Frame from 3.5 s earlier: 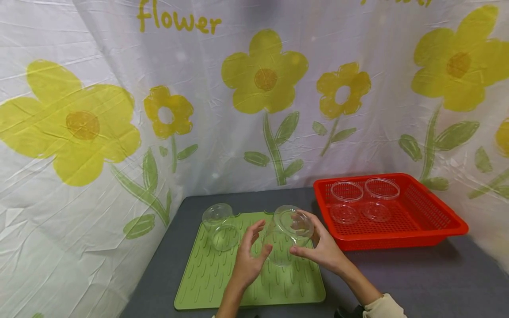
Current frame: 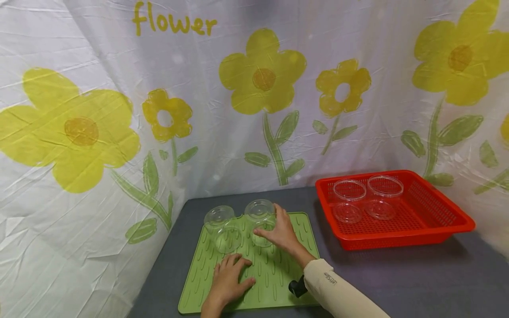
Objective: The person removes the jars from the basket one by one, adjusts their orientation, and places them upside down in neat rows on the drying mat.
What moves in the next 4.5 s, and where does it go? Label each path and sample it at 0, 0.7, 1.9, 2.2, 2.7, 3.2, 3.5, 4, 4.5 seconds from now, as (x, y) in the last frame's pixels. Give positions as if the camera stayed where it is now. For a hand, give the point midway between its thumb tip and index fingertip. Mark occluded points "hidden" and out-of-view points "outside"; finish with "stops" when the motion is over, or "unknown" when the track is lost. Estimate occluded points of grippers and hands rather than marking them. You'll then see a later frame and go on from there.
right hand: (260, 215) (264, 212) (307, 186) (322, 181) (342, 182) (345, 186) stops

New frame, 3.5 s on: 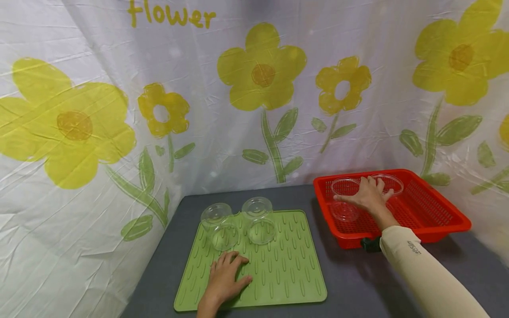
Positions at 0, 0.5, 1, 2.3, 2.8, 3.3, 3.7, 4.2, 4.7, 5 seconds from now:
clear plastic jar: (345, 200) (345, 200) (346, 199) (347, 196) (346, 193) (342, 188) (328, 190) (304, 212) (290, 229) (288, 233)
left hand: (247, 269) (247, 269) (247, 269) (247, 266) (247, 250) (257, 240) (261, 233) (274, 226) (278, 226) (278, 227)
right hand: (344, 190) (344, 191) (343, 189) (344, 184) (344, 180) (338, 175) (325, 178) (301, 201) (287, 219) (285, 222)

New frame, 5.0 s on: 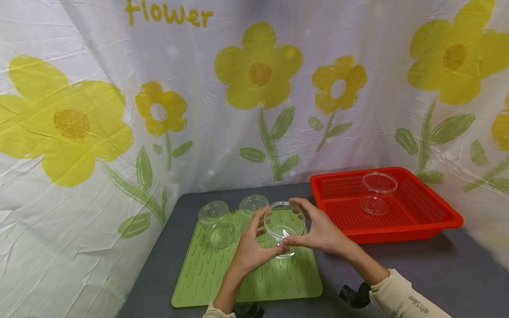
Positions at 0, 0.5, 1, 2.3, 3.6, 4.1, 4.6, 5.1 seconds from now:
left hand: (274, 225) (274, 225) (268, 226) (268, 224) (278, 228) (269, 227) (261, 227) (260, 227)
right hand: (281, 219) (281, 221) (288, 224) (282, 228) (280, 236) stops

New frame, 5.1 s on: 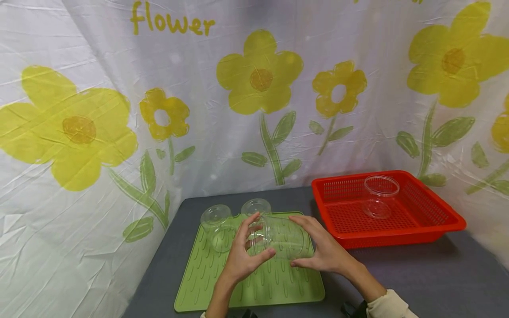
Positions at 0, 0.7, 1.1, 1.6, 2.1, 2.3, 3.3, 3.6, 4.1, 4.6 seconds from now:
left hand: (262, 229) (277, 236) (279, 244) (278, 245) (276, 245) (275, 244) (273, 240) (277, 240) stops

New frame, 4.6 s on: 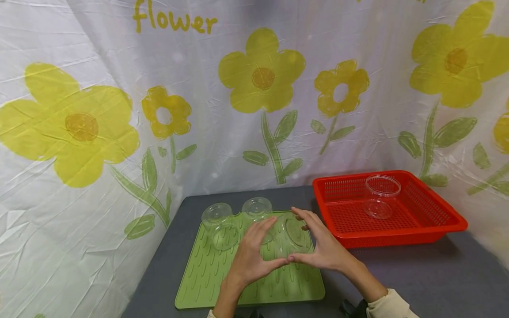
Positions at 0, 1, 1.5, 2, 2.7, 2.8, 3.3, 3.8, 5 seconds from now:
clear plastic jar: (289, 237) (288, 232) (292, 221) stops
left hand: (279, 238) (268, 233) (242, 242) (226, 259) (223, 269) stops
right hand: (284, 231) (286, 223) (291, 211) (292, 209) (291, 210) (291, 211) (292, 208) (308, 191) (376, 181)

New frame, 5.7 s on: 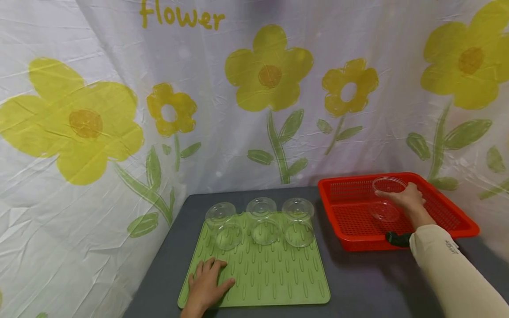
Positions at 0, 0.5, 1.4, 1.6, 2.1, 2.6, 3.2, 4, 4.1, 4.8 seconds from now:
clear plastic jar: (387, 200) (387, 199) (387, 195) (384, 193) (377, 192) (368, 188) (349, 191) (315, 209) (309, 214) (295, 227)
right hand: (390, 188) (390, 188) (384, 183) (380, 182) (375, 179) (366, 175) (347, 177) (314, 196) (308, 200) (292, 215)

